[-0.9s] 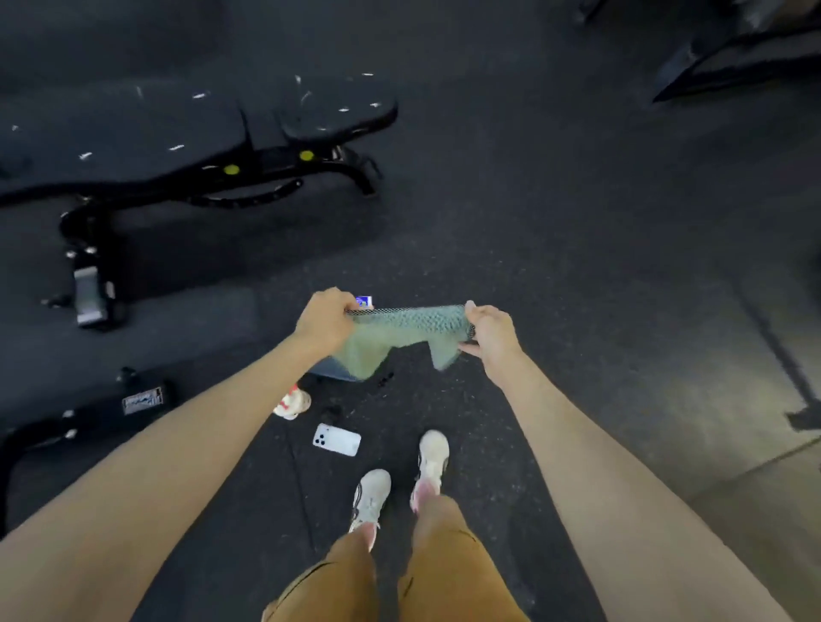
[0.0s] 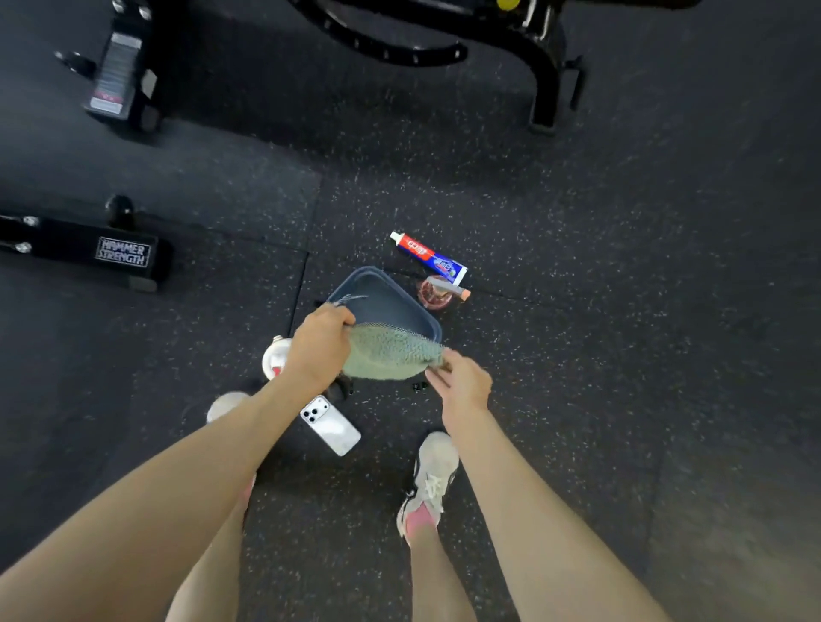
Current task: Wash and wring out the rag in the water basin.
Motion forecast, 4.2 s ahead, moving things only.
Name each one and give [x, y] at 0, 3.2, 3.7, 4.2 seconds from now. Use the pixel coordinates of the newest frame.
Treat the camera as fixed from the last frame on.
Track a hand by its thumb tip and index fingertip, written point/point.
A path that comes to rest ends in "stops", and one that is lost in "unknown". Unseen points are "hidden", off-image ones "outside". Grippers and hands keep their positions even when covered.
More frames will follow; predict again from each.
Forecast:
green mesh rag: [389, 351] [397, 332] stops
left hand: [337, 324]/[348, 319] [396, 311]/[398, 316] [415, 320]/[411, 325] [400, 297]/[380, 294]
right hand: [438, 359]/[439, 360] [397, 336]/[396, 333] unknown

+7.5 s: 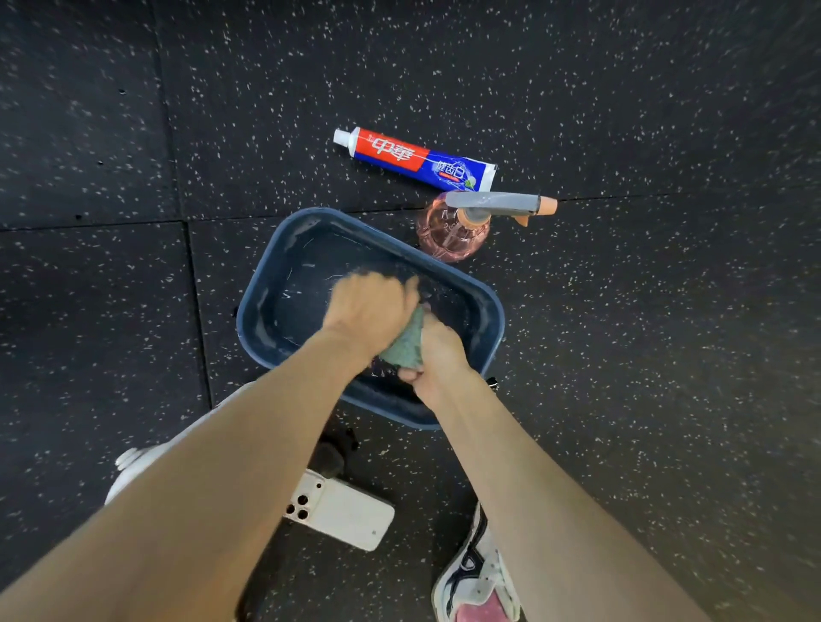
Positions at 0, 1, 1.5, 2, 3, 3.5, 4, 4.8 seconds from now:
green mesh rag: [405, 342] [405, 334] [427, 331] [403, 306] [433, 317] [408, 299] [399, 337] [416, 402]
left hand: [416, 275]/[388, 280] [359, 331]/[382, 305] [404, 340]/[420, 318] [378, 315]/[411, 281] [411, 342]/[406, 288] [389, 342]/[382, 328] [394, 386]/[394, 365] [401, 342]/[396, 336]
right hand: [417, 300]/[394, 327] [413, 316]/[414, 327] [453, 329]/[435, 335] [422, 290]/[406, 298] [426, 294]/[423, 295] [432, 353]/[418, 247] [415, 341]/[409, 307] [398, 402]/[405, 388]

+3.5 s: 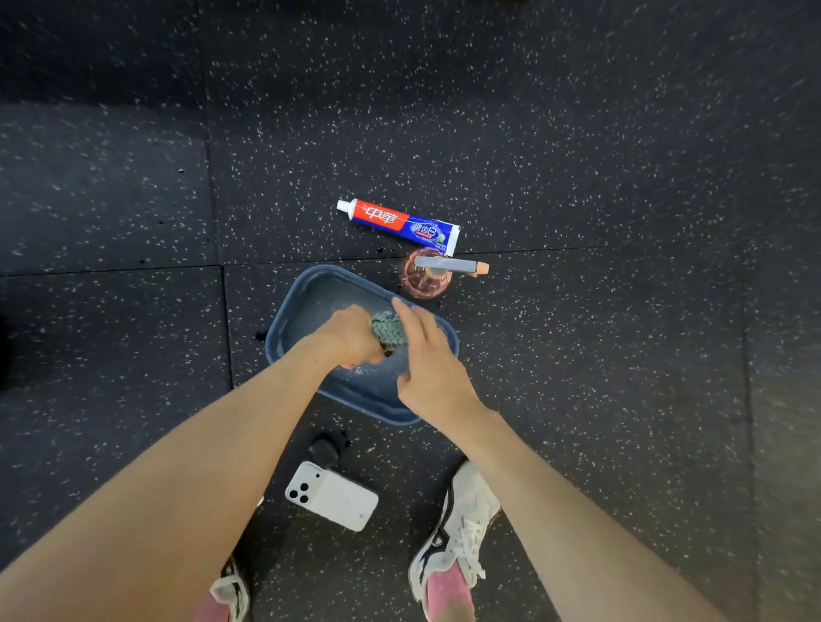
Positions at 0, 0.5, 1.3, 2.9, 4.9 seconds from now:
green mesh rag: [387, 330] [382, 357] [393, 405] [394, 357] hidden
left hand: [374, 360]/[369, 350] [377, 392]/[376, 376] [383, 360]/[380, 356] [374, 343]/[384, 331] unknown
right hand: [403, 368]/[394, 295] [394, 360]/[390, 334] [380, 405]/[385, 394] [376, 381]/[390, 378] unknown

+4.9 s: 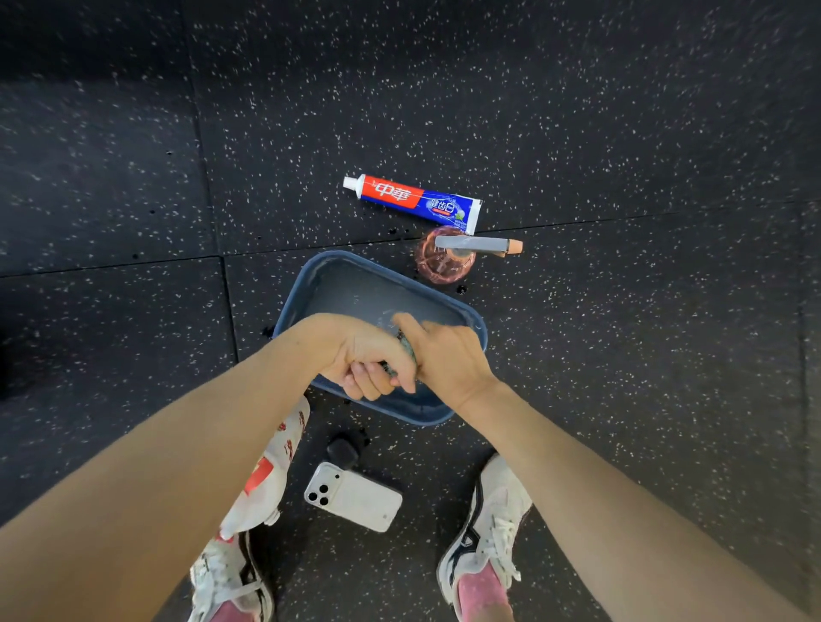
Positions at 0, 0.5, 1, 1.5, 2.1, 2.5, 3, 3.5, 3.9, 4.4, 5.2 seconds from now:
green mesh rag: hidden hidden [387, 343] [386, 346] [380, 319] [465, 320] hidden hidden hidden hidden hidden

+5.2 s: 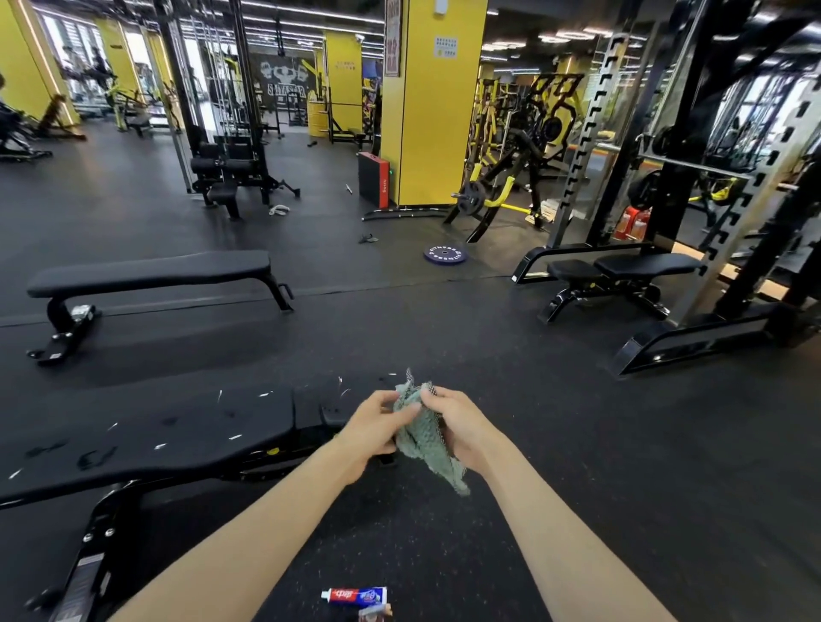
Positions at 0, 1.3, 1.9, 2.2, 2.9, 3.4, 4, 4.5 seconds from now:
green mesh rag: [425, 433] [427, 408] [363, 399] [331, 401] [435, 441] [588, 460] [529, 393] [470, 328]
left hand: [417, 403]/[407, 398] [368, 398]/[375, 372] [294, 370]/[297, 372] [266, 366]/[266, 374] [364, 377]/[362, 382] [557, 403]/[547, 413] [529, 355]/[533, 362] [456, 313]/[457, 328]
right hand: [419, 393]/[401, 399] [481, 383]/[479, 383] [427, 400]/[435, 384] [403, 383]/[404, 389] [527, 419]/[524, 429] [627, 423]/[625, 429] [532, 358]/[527, 369] [479, 308]/[471, 308]

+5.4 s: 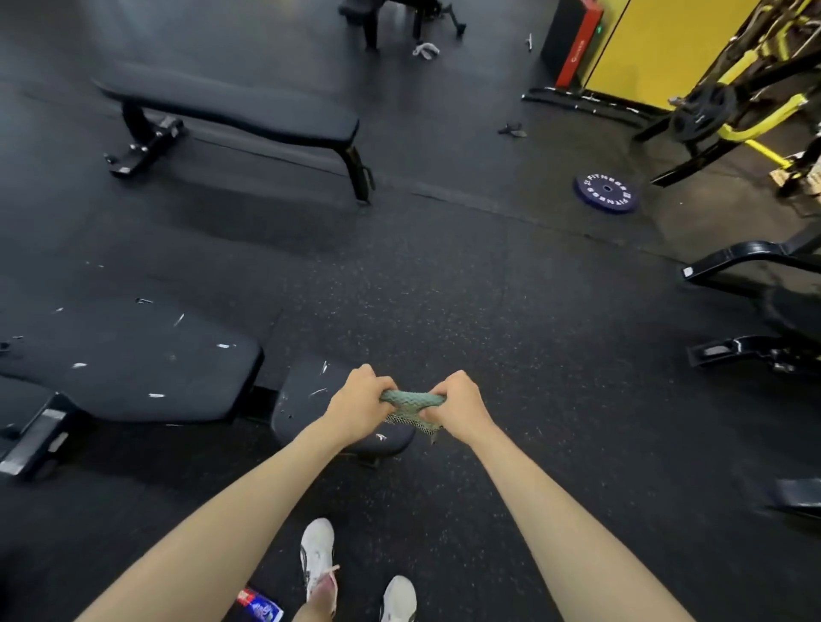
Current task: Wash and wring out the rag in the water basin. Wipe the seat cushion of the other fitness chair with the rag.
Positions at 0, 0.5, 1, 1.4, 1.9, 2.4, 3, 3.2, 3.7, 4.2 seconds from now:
green mesh rag: [412, 407] [338, 355] [372, 372] [390, 402] [393, 404] [401, 384] [392, 380] [408, 404] [413, 400] [395, 407]
left hand: [394, 407]/[397, 393] [324, 350]/[320, 337] [353, 371]/[363, 352] [387, 418]/[387, 394] [387, 411]/[389, 396] [391, 394]/[392, 375] [378, 387]/[386, 376] [392, 417]/[405, 402] [394, 407]/[407, 397] [379, 416]/[394, 402]
right hand: [421, 414]/[424, 406] [345, 358]/[349, 363] [364, 376]/[364, 378] [389, 409]/[383, 411] [415, 410]/[409, 404] [414, 415]/[418, 406] [419, 424]/[416, 411] [427, 424]/[419, 417] [429, 427]/[419, 422] [415, 429]/[417, 425]

